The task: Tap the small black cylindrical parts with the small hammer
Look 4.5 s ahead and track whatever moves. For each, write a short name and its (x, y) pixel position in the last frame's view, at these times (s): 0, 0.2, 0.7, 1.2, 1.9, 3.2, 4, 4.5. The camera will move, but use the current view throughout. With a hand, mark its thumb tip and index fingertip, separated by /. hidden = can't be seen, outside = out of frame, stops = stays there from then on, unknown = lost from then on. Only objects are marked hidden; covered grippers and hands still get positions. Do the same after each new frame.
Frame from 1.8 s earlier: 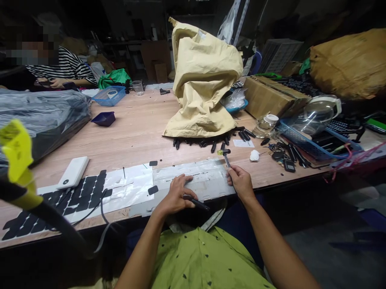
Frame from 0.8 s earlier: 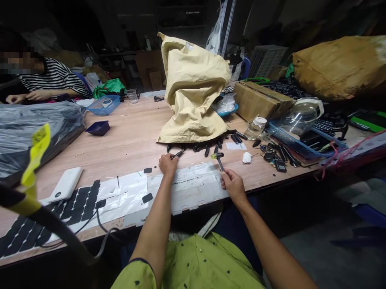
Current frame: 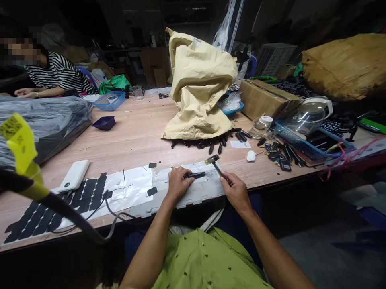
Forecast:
small hammer: (220, 172) (215, 179) (217, 183) (213, 185) (223, 169) (218, 172) (219, 171) (213, 181)
black cylindrical part: (173, 144) (173, 144) (173, 144) (173, 144) (173, 144) (171, 145) (193, 176) (194, 177)
left hand: (191, 179)/(192, 175) (192, 181)/(194, 177) (193, 180)/(194, 177) (193, 181)/(195, 178) (194, 182)/(195, 178) (174, 145)/(173, 145) (191, 180)/(192, 176) (192, 178)/(194, 176)
right hand: (220, 176)/(216, 173) (218, 183)/(212, 179) (218, 187)/(212, 182) (214, 187)/(208, 182) (226, 173)/(222, 169) (222, 176)/(219, 170) (222, 174)/(219, 169) (216, 185)/(209, 176)

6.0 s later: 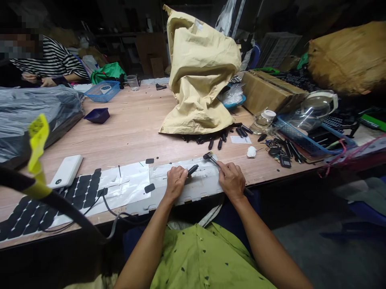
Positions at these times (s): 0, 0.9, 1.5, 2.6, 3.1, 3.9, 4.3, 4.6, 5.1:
small hammer: (218, 166) (216, 165) (214, 167) (211, 176) (210, 178) (217, 167) (218, 168) (216, 168) (214, 170)
black cylindrical part: (192, 170) (191, 189) hidden hidden hidden hidden hidden hidden hidden
black cylindrical part: hidden hidden (178, 137) (193, 171) (192, 171) (196, 168) (197, 177) hidden hidden
left hand: (185, 169)/(190, 179) (197, 191)/(195, 188) (182, 138)/(180, 140) (190, 174)/(192, 170) (191, 174)/(194, 170) (187, 168)/(190, 174) (190, 174)/(190, 183) (193, 210)/(195, 205) (207, 145)/(204, 146)
right hand: (222, 169)/(216, 162) (221, 169)/(214, 162) (218, 170)/(212, 164) (214, 178)/(206, 170) (213, 182)/(204, 173) (222, 171)/(215, 166) (221, 171)/(215, 166) (220, 171)/(214, 166) (218, 172)/(212, 167)

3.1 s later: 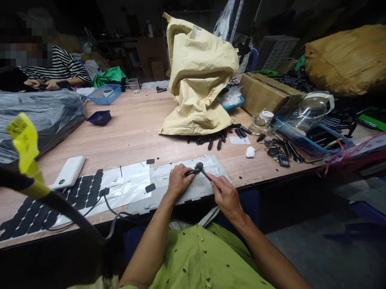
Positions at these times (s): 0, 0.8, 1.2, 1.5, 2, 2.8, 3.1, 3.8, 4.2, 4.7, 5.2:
small hammer: (210, 179) (217, 168) (217, 169) (215, 169) (214, 171) (215, 169) (211, 178) (205, 182) (219, 169) stops
black cylindrical part: (210, 144) (210, 144) (210, 144) (210, 144) (209, 144) (192, 175) (194, 175) (195, 173) (197, 175) (197, 177) (200, 200)
left hand: (191, 175)/(193, 171) (187, 169)/(190, 175) (190, 175)/(189, 184) (193, 211)/(195, 206) (206, 146)/(203, 148) (187, 179)/(190, 175) (189, 177)/(192, 174) (191, 176)/(194, 175) (195, 177)/(195, 174) (194, 179)/(196, 177) (195, 204)/(198, 200)
right hand: (213, 182)/(203, 173) (221, 172)/(215, 167) (221, 172)/(214, 167) (220, 172)/(213, 167) (217, 173)/(211, 168) (220, 172)/(213, 167) (215, 180)/(208, 174) (210, 186)/(201, 179) (222, 172)/(215, 168) stops

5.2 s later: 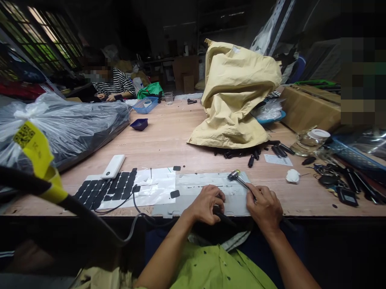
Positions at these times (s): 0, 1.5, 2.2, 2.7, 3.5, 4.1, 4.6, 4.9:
small hammer: (248, 187) (242, 186) (239, 186) (233, 192) (247, 181) (246, 183) (244, 182) (243, 181)
black cylindrical part: hidden (208, 169) (214, 180) (213, 181) (216, 183) (223, 205) hidden hidden
left hand: (217, 221)/(220, 216) (207, 172)/(207, 169) (212, 183)/(215, 179) (213, 184)/(215, 180) (217, 187)/(218, 182) (224, 210)/(224, 207) (213, 232)/(222, 230) (220, 234)/(225, 229)
right hand: (251, 189)/(244, 184) (246, 189)/(241, 182) (241, 189)/(235, 182) (236, 193)/(227, 186) (248, 181)/(242, 176) (244, 180)/(239, 176) stops

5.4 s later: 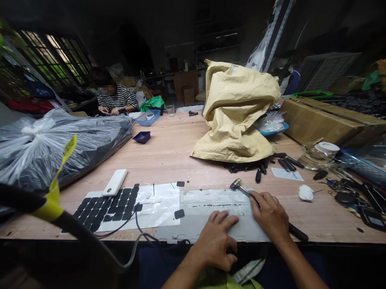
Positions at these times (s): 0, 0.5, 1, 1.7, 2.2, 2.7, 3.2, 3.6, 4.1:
left hand: (234, 262)/(237, 255) (234, 260)/(236, 252) (238, 262)/(240, 254) (243, 261)/(243, 251) unknown
right hand: (253, 198)/(248, 192) (253, 198)/(247, 191) (256, 199)/(249, 192) (256, 205)/(250, 196) (255, 214)/(250, 197) unknown

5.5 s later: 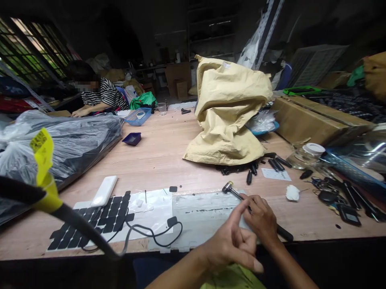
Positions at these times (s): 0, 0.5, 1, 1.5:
left hand: (266, 282)/(246, 201) (230, 259)/(246, 247) (236, 263)/(241, 259) (238, 265)/(239, 261)
right hand: (244, 200)/(238, 194) (288, 199)/(256, 189) (198, 208)/(187, 174) (209, 158)/(209, 144)

